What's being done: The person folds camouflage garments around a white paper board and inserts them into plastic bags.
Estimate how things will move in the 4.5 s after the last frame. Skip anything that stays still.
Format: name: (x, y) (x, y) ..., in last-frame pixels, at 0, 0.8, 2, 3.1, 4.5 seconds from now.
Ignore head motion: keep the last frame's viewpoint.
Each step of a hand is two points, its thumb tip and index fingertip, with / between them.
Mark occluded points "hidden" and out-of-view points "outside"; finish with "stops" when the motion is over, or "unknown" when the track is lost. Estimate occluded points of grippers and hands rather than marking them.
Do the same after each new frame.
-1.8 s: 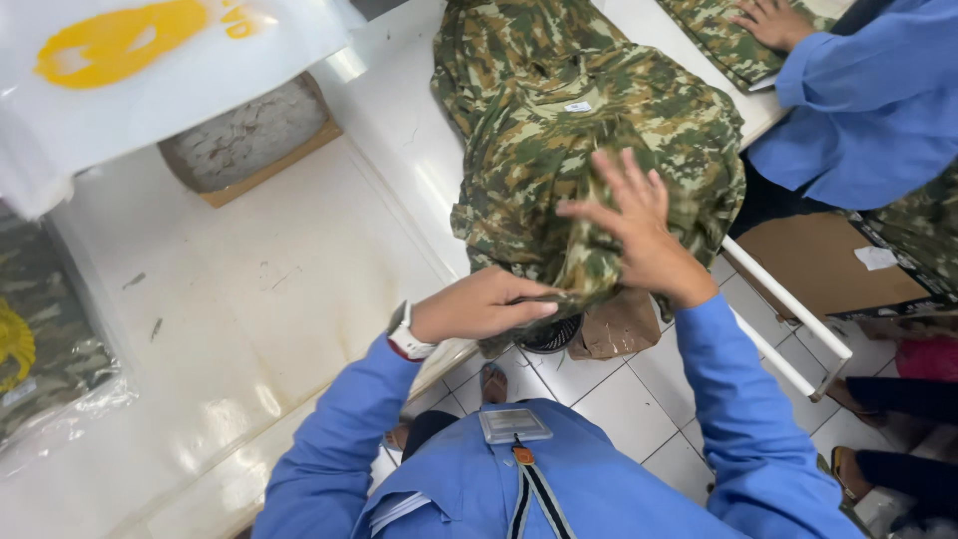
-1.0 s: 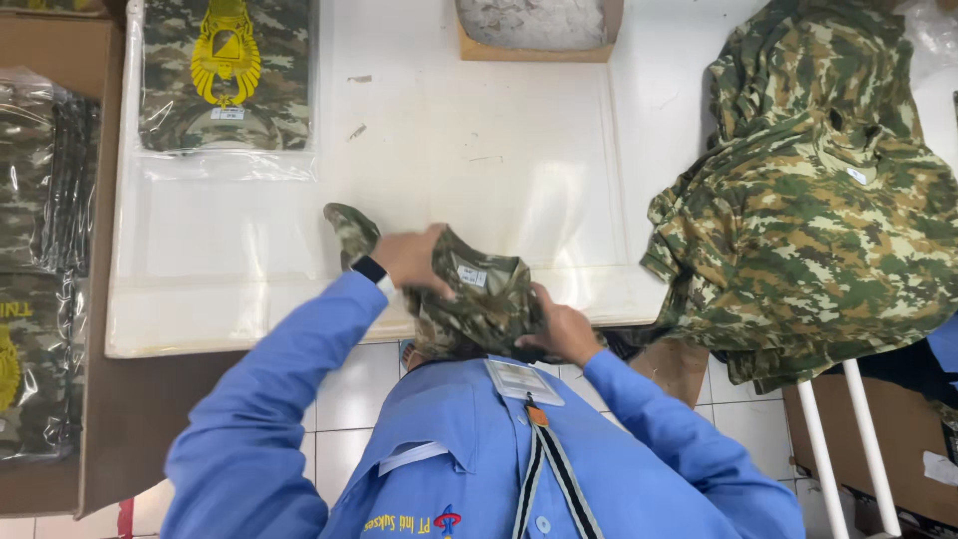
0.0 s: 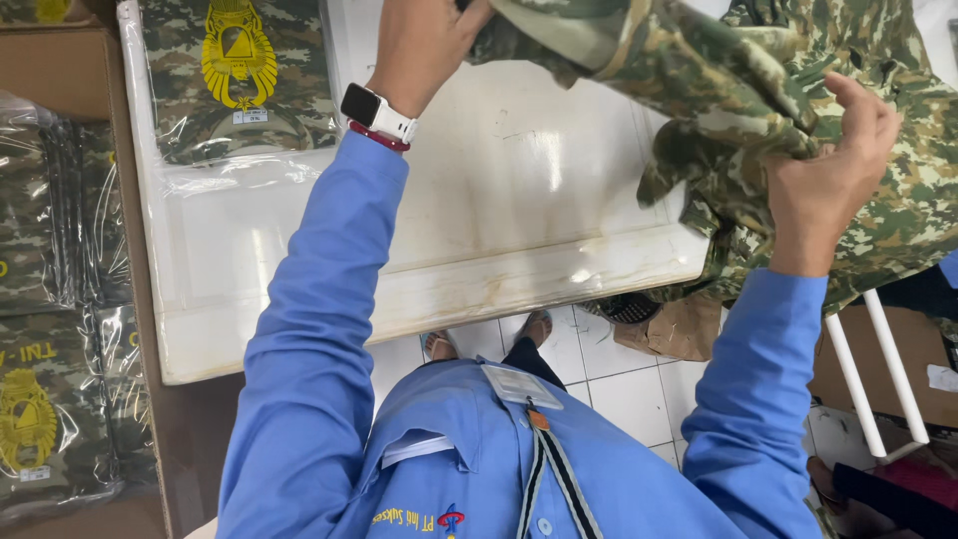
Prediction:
camouflage T-shirt: (696, 90) (472, 185) (521, 197) (506, 224) (506, 224)
right hand: (765, 130)/(809, 95) (632, 195)/(660, 195) (721, 211)/(723, 214) (595, 185)/(608, 152) (699, 261)/(704, 242)

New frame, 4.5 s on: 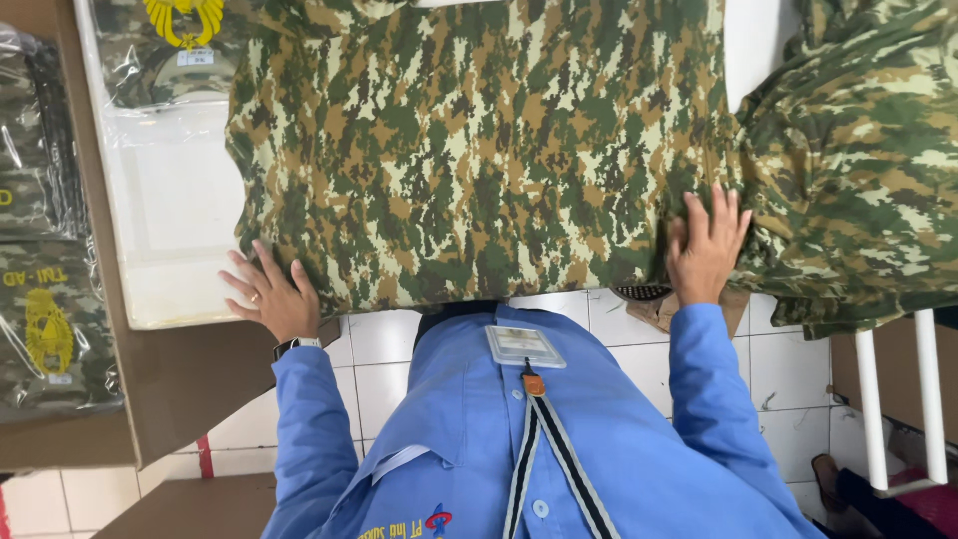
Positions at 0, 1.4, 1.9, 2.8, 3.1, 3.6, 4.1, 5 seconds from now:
white paper board: hidden hidden outside outside outside outside (426, 126) (389, 167)
left hand: (295, 262)/(256, 243) (265, 258)/(231, 235) (255, 268)/(221, 243) outside outside (193, 6)/outside (236, 271)/(205, 246) (234, 269)/(208, 247)
right hand: (689, 221)/(696, 198) (591, 313)/(585, 318) outside outside outside outside (526, 172)/(533, 162) (486, 189)/(496, 175)

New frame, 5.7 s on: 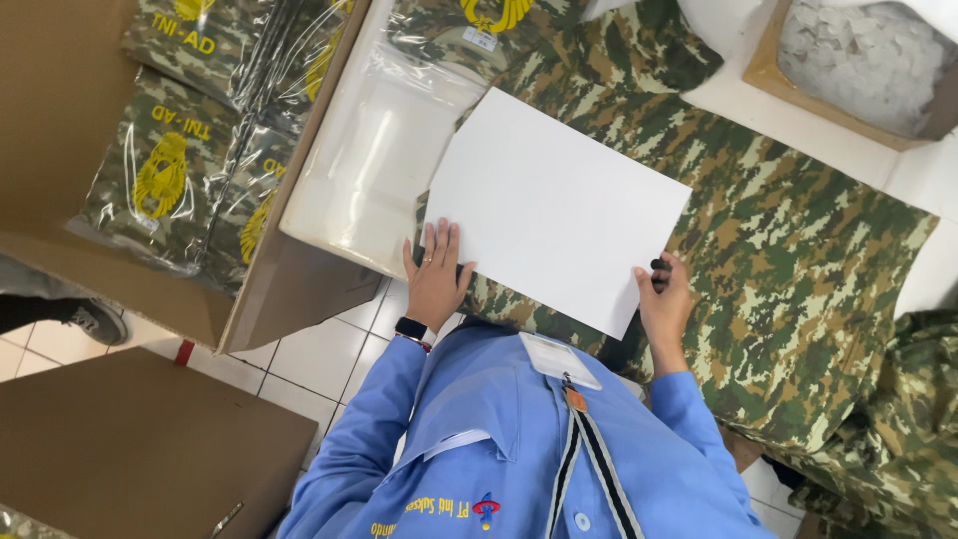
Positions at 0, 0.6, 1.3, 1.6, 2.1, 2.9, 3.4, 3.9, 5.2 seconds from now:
camouflage T-shirt: (704, 240) (704, 240) (733, 201) (745, 193) (703, 236) (716, 273) (696, 308) (685, 313) (679, 264)
white paper board: (554, 210) (559, 212) (559, 212) (559, 212) (552, 248) (539, 289) (547, 287) (525, 295) (474, 159)
left hand: (474, 264)/(457, 227) (490, 86)/(493, 81) (549, 49)/(546, 29) (527, 81)/(531, 66) (471, 164)/(496, 160) (474, 172)/(485, 174) (524, 275)/(516, 279) (472, 328)/(466, 318) (464, 216)/(456, 201)
right hand: (641, 271)/(665, 258) (749, 214)/(769, 215) (916, 212)/(909, 202) (925, 280)/(936, 261) (816, 260)/(816, 245) (846, 293)/(870, 277) (797, 453)/(818, 456) (760, 443)/(769, 443) (658, 179)/(654, 166)

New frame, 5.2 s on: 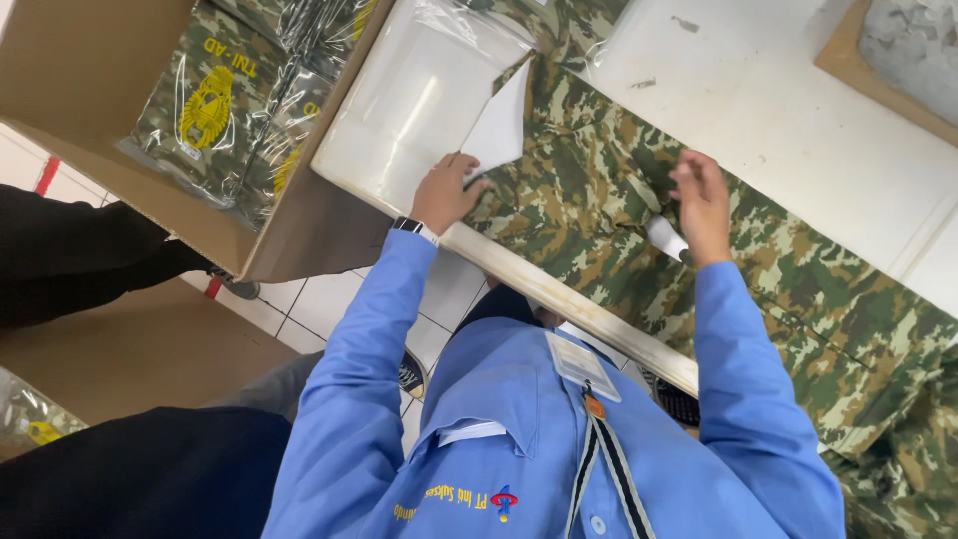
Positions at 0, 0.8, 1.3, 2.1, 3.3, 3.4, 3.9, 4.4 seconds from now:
camouflage T-shirt: (689, 255) (683, 235) (686, 240) (674, 237) (655, 217) (653, 215) (648, 209) (658, 211)
white paper board: (501, 127) (505, 95) (501, 108) (501, 110) (485, 118) (487, 117) stops
left hand: (483, 184)/(477, 168) (514, 136)/(499, 131) (509, 161)/(513, 153) (513, 164)/(501, 149) (503, 167)/(491, 155) (502, 168)/(491, 154) stops
right hand: (688, 169)/(686, 154) (573, 129)/(570, 105) (527, 148)/(535, 143) (785, 49)/(788, 31) (520, 154)/(518, 146) (516, 153)/(514, 148) (503, 144)/(501, 144) (512, 167)/(502, 147)

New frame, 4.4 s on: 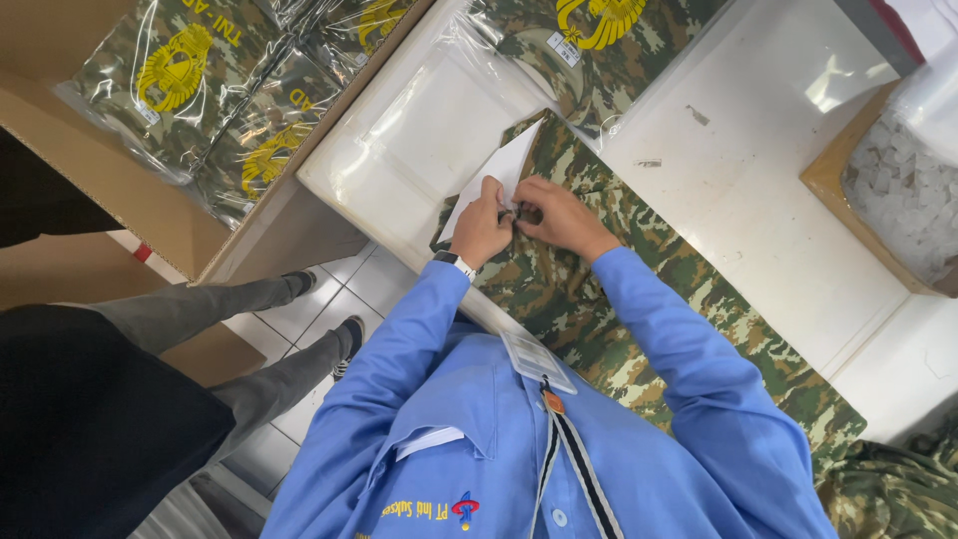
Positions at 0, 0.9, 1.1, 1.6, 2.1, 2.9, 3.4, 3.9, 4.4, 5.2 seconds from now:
camouflage T-shirt: (651, 292) (642, 319) (642, 319) (633, 316) (607, 270) (503, 279) (502, 275) (535, 269) (831, 278) (676, 291)
white paper board: (506, 162) (484, 184) (484, 184) (484, 184) (484, 184) (504, 172) (500, 162) (576, 167) (801, 338) hidden
left hand: (507, 215)/(501, 201) (561, 243)/(587, 228) (623, 297)/(648, 288) (620, 325)/(639, 310) (587, 310)/(608, 293) (420, 199)/(417, 192) (415, 186)/(405, 180) (492, 157)/(488, 145) (711, 265)/(772, 266) (536, 334)/(557, 333)
right hand: (522, 225)/(515, 205) (706, 359)/(709, 338) (794, 433)/(800, 399) (805, 456)/(820, 462) (675, 281)/(704, 266) (591, 264)/(597, 257) (576, 178)/(589, 182) (654, 212)/(656, 212) (901, 419)/(917, 424) (702, 392)/(692, 394)

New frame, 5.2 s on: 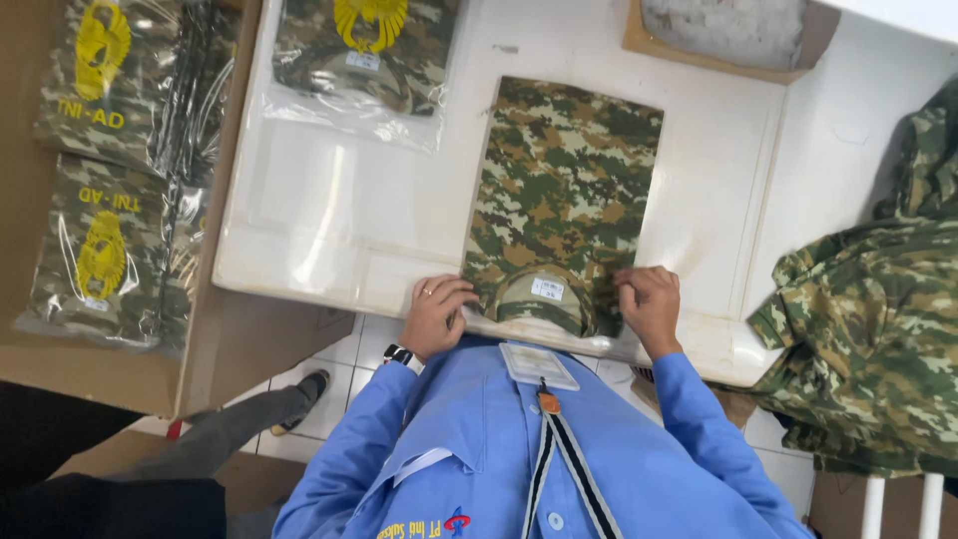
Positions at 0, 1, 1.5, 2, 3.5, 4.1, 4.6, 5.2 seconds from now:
clear plastic bag with yellow emblem: hidden outside outside hidden (576, 240) (566, 189) (574, 191) outside
left hand: (458, 307)/(474, 297) (421, 260)/(428, 249) (445, 207)/(449, 187) (631, 117)/(649, 85) (541, 287)/(520, 306) (569, 275)/(581, 275) (472, 281)/(484, 267) outside
right hand: (625, 278)/(617, 285) outside outside unknown

